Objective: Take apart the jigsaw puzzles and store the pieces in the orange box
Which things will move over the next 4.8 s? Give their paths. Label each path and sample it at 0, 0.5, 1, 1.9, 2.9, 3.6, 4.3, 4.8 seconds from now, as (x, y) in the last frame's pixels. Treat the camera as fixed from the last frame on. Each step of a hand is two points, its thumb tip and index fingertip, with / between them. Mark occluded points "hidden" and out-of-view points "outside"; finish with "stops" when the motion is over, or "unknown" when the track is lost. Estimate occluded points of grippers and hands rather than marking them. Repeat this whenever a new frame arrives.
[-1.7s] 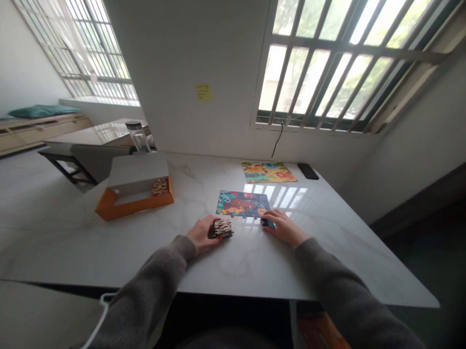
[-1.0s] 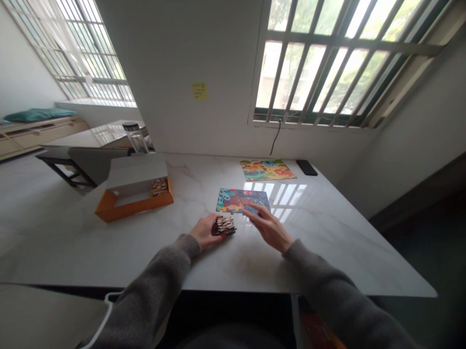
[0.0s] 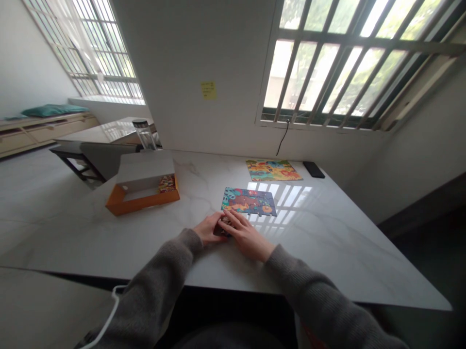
stack of puzzle pieces: (223, 226) (234, 226) (244, 227) (244, 212) (243, 215) (246, 223) (252, 219) (252, 215)
left hand: (226, 239)/(230, 217) (234, 237)/(239, 215) (228, 211)/(232, 206) (224, 200)/(226, 201) (235, 219)/(235, 212) (239, 230)/(242, 215) (240, 211)/(241, 210) (236, 203)/(229, 206)
right hand: (239, 235)/(220, 220) (243, 236)/(235, 213) (249, 237)/(242, 218) (246, 221)/(244, 206) (243, 225)/(244, 207) (244, 235)/(243, 214) (250, 231)/(249, 213) (247, 224)/(250, 208)

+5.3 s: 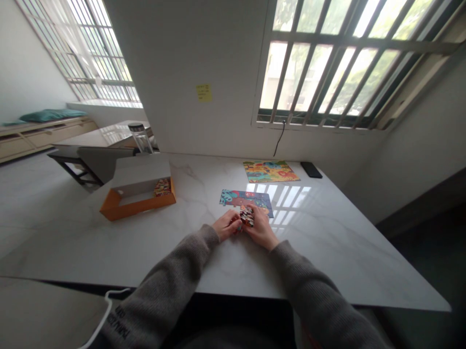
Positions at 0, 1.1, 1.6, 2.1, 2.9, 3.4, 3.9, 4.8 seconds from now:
stack of puzzle pieces: (247, 216) (247, 223) (236, 224) (228, 220) stops
blue and red puzzle piece: hidden hidden hidden (246, 210) (240, 208) (232, 224) hidden hidden
left hand: (243, 223)/(238, 223) (241, 231)/(237, 226) (239, 237)/(238, 208) (230, 231)/(231, 210) stops
right hand: (242, 224)/(246, 207) (247, 237)/(246, 207) (238, 240)/(238, 207) (242, 217)/(243, 208) (247, 214)/(239, 214) (234, 226)/(231, 221) (240, 225)/(240, 226) (249, 218)/(245, 207)

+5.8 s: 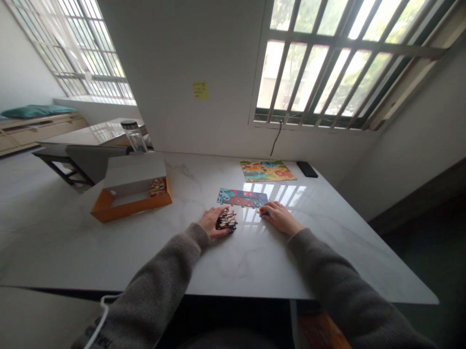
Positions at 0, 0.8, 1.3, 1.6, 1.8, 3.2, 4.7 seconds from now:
stack of puzzle pieces: (226, 219) (226, 220) (223, 220) (227, 220) (226, 221) (235, 222) (236, 224)
left hand: (229, 230)/(229, 208) (230, 230)/(229, 208) (227, 230)/(229, 207) (227, 234)/(229, 207) (228, 235)/(229, 206) (226, 202)/(229, 194) (220, 206)/(224, 205)
right hand: (263, 216)/(260, 211) (252, 207)/(243, 200) (231, 230)/(224, 209) (240, 221)/(232, 212) (237, 224)/(230, 220) (235, 233)/(231, 208) (236, 234)/(232, 209)

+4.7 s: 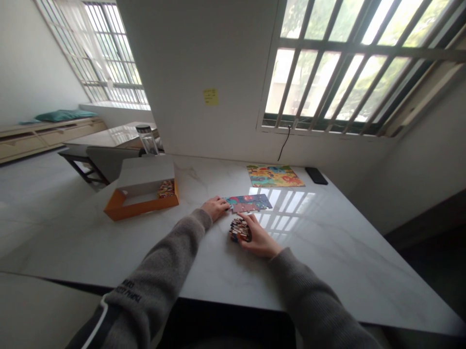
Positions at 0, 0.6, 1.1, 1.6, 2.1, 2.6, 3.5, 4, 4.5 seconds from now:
stack of puzzle pieces: (240, 230) (246, 220) (244, 221) (246, 224) (244, 224) (243, 224) (244, 226) (246, 228) (242, 220)
left hand: (225, 210)/(229, 210) (236, 218)/(240, 211) (235, 230)/(239, 214) (236, 230)/(231, 228) (238, 233)/(236, 217) (241, 234)/(241, 213) (226, 206)/(230, 202) (228, 212)/(233, 206) (233, 212)/(235, 212)
right hand: (240, 240)/(237, 215) (243, 230)/(247, 208) (245, 229)/(248, 207) (252, 236)/(244, 211) (246, 236)/(240, 210) (242, 238)/(241, 206) (243, 238)/(239, 215) (244, 240)/(239, 218) (238, 229)/(239, 206)

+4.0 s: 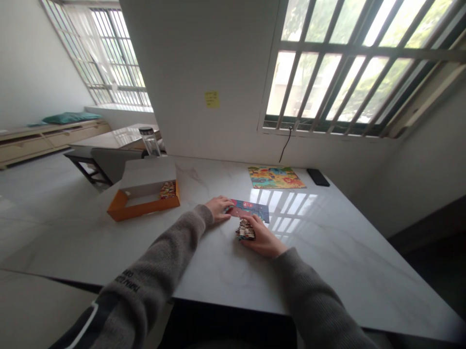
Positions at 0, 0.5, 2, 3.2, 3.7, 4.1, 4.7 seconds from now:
dark red puzzle piece: hidden hidden (230, 209) (234, 223) (236, 222) hidden hidden
left hand: (229, 213)/(234, 207) (234, 213)/(236, 213) (227, 206)/(226, 208) (234, 219)/(232, 213) (235, 223)/(232, 218) (235, 230)/(234, 227) (236, 233)/(232, 231)
right hand: (244, 241)/(240, 219) (239, 230)/(239, 207) (238, 231)/(239, 209) (240, 231)/(242, 211) (241, 232)/(242, 212) (241, 234)/(242, 211) (249, 239)/(245, 207)

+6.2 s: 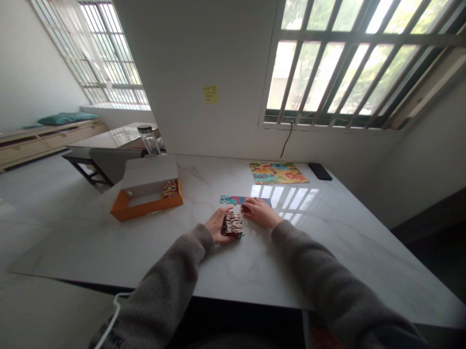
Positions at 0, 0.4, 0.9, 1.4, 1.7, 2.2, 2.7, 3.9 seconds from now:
dark red puzzle piece: (246, 209) (244, 214) (240, 221) hidden hidden hidden hidden hidden
right hand: (244, 215)/(241, 207) (247, 203)/(246, 204) (246, 224)/(237, 223) (243, 232)/(233, 228) (239, 233)/(235, 226) (256, 215)/(254, 207) (261, 205)/(254, 196) (241, 233)/(231, 225)

